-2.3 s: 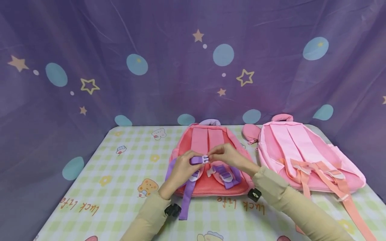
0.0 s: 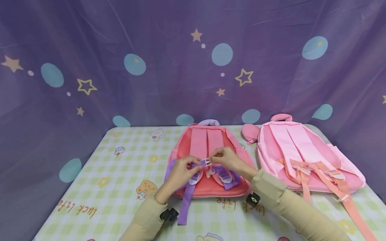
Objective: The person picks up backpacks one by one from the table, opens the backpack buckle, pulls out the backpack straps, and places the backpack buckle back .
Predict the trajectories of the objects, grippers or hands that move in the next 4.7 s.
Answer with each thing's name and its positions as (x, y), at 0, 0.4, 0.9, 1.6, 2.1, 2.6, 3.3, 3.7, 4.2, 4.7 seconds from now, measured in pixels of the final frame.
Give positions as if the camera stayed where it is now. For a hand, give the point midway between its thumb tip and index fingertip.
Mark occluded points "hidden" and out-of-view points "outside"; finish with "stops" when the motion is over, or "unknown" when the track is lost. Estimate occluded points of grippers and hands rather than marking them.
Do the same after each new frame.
purple backpack chest strap with buckle: (205, 163) (205, 162) (206, 162) (206, 165) (207, 167) (208, 167) (209, 168) (210, 169) (211, 170) (212, 171)
left hand: (198, 166) (197, 168) (197, 172) (199, 178) (201, 177) (197, 165) (200, 164) (200, 163) (201, 163) (202, 166)
right hand: (205, 159) (206, 159) (206, 160) (206, 162) (206, 164) (206, 166) (207, 166) (208, 167) (210, 169) (211, 170)

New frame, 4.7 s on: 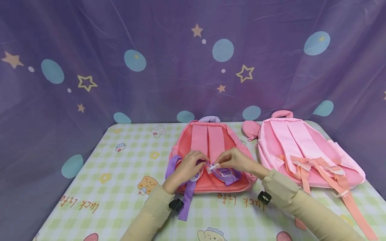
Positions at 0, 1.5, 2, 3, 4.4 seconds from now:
purple backpack chest strap with buckle: (213, 167) (215, 169) (217, 170) (219, 175) hidden
right hand: (212, 166) (215, 169) (217, 170) (219, 175) unknown

